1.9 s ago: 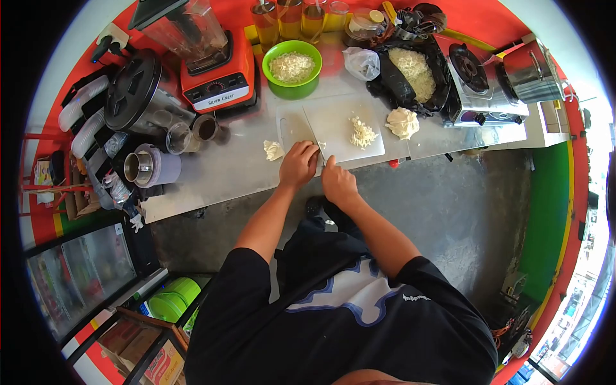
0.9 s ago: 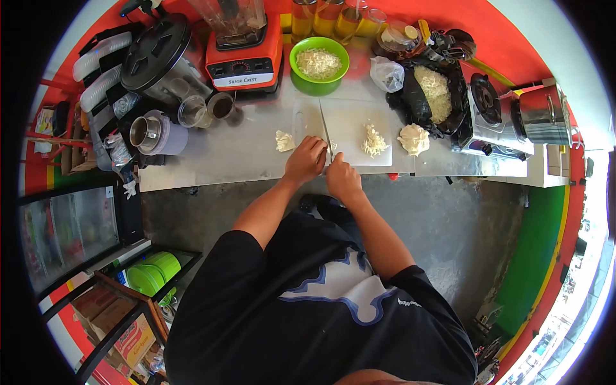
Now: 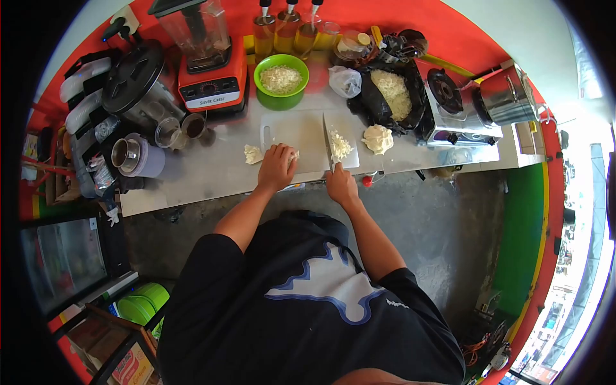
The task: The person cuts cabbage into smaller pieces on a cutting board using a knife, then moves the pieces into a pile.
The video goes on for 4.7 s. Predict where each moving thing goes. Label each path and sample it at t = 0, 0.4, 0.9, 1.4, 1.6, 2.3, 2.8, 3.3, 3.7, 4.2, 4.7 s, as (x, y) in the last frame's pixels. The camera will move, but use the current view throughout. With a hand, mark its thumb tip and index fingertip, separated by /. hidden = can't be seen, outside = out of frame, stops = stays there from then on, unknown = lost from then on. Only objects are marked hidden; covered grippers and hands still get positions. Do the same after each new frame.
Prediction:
kitchen knife: (328, 144) (299, 146) (296, 149) (294, 144) (297, 153) (293, 147) (292, 147) (289, 144) (289, 144) (297, 148) (324, 142)
left hand: (294, 158)/(293, 152) (294, 157)/(293, 152) (293, 156)/(293, 151) (291, 157)/(293, 152) (291, 156)/(293, 151) (290, 157)/(290, 155) (290, 156)/(289, 153) (290, 156)/(288, 154) (291, 155)/(290, 153) (293, 156)/(291, 155) (286, 171)/(283, 171)
right hand: (329, 170)/(337, 169) (305, 172)/(314, 171) (301, 173)/(308, 173) (306, 173)/(311, 170) (303, 178)/(309, 174) (303, 175)/(309, 170) (302, 174)/(308, 170) (303, 172)/(307, 166) (304, 174)/(307, 168) (313, 175)/(317, 169) (331, 173)/(339, 168)

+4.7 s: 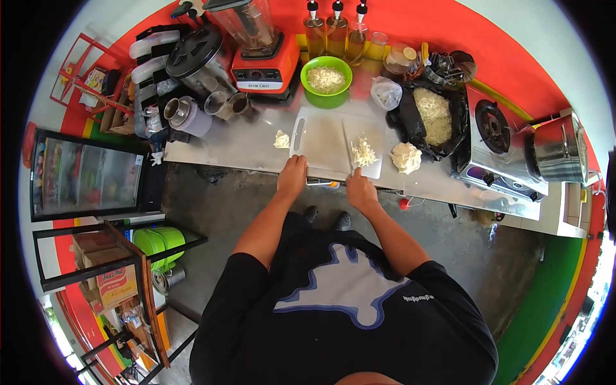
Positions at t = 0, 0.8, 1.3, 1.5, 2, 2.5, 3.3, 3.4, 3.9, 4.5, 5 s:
kitchen knife: (348, 146) (332, 143) (338, 153) (352, 156) (338, 151) (332, 151) (330, 148) (330, 146) (329, 144) stops
small cabbage strip: hidden hidden (319, 147) (322, 152) (329, 157) (329, 156) (326, 155) stops
left hand: (306, 162)/(303, 162) (297, 147)/(295, 146) (319, 151)/(320, 151) (322, 153)/(323, 152) (331, 155)/(330, 155) (329, 155)/(328, 156) (329, 153)/(328, 153) stops
right hand: (347, 177)/(357, 175) (333, 165)/(341, 164) (344, 178)/(353, 178) (354, 179)/(363, 180) (342, 175)/(351, 176) (336, 177)/(343, 174) (337, 175)/(342, 169) stops

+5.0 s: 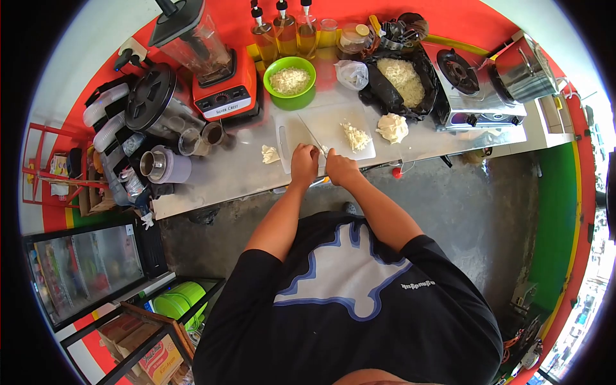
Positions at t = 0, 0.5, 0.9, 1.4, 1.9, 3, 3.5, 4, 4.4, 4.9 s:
kitchen knife: (315, 140) (317, 144) (318, 146) (316, 146) (310, 147) (340, 128) (326, 140) (322, 146) stops
chunk of cabbage leaves: (270, 154) (270, 154) (270, 154) (270, 154) (270, 154) (272, 151) (307, 148) (318, 150) stops
left hand: (317, 150)/(316, 150) (317, 151)/(317, 151) (317, 151)/(316, 151) (314, 150)/(314, 151) (297, 160)/(297, 155) (274, 153)/(267, 144) (308, 150)/(300, 140) (318, 151)/(314, 150) (316, 149)/(313, 150) (318, 155)/(316, 153)
right hand: (335, 169)/(335, 158) (338, 176)/(338, 165) (337, 175)/(339, 166) (332, 176)/(335, 168) (320, 172)/(329, 166) (341, 151)/(348, 154) (338, 161)/(345, 158) (337, 165)/(344, 160) (342, 171)/(345, 164) (344, 173)/(346, 167)

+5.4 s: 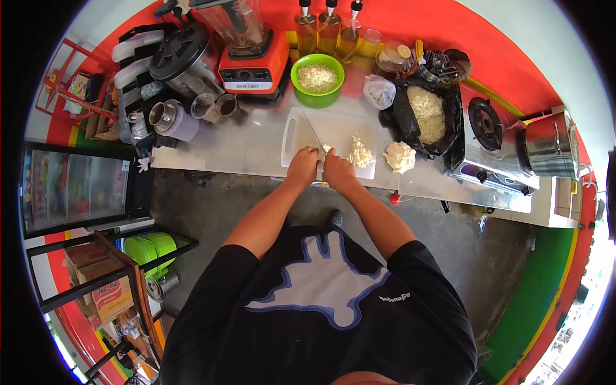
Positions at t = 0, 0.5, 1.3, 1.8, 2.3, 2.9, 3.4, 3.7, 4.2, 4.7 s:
kitchen knife: (317, 137) (321, 148) (320, 156) (320, 155) (316, 146) (331, 142) (309, 142) (305, 139) (331, 170) (354, 172)
chunk of cabbage leaves: (321, 151) (319, 152) (320, 150) (318, 148) (319, 148) (297, 141) stops
small cabbage leaf scrap: hidden hidden hidden hidden hidden (295, 144) (253, 149) (241, 156) (299, 150) (320, 159)
left hand: (315, 159)/(316, 154) (315, 159)/(314, 156) (316, 157)/(313, 155) (311, 153)/(310, 152) (311, 155)/(310, 150) (295, 146)/(292, 144) (250, 149)/(251, 148) (239, 150)/(240, 151) (302, 149)/(298, 150) (325, 161)/(322, 156)
right hand: (330, 161)/(334, 157) (332, 176)/(340, 169) (339, 186)/(342, 177) (337, 181)/(337, 170) (327, 165)/(330, 157) (340, 169)/(348, 164) (316, 170)/(325, 165) (312, 165)/(320, 158) (343, 195)/(350, 189) (364, 199)/(369, 193)

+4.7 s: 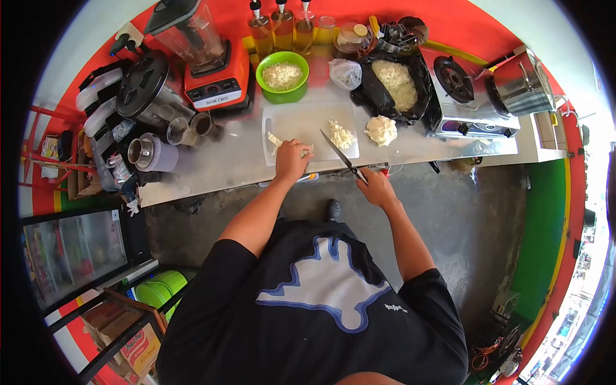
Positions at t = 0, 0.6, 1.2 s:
kitchen knife: (342, 156) (311, 143) (316, 144)
right hand: (358, 179)/(362, 172) (332, 164)/(335, 161) (338, 165)/(340, 160)

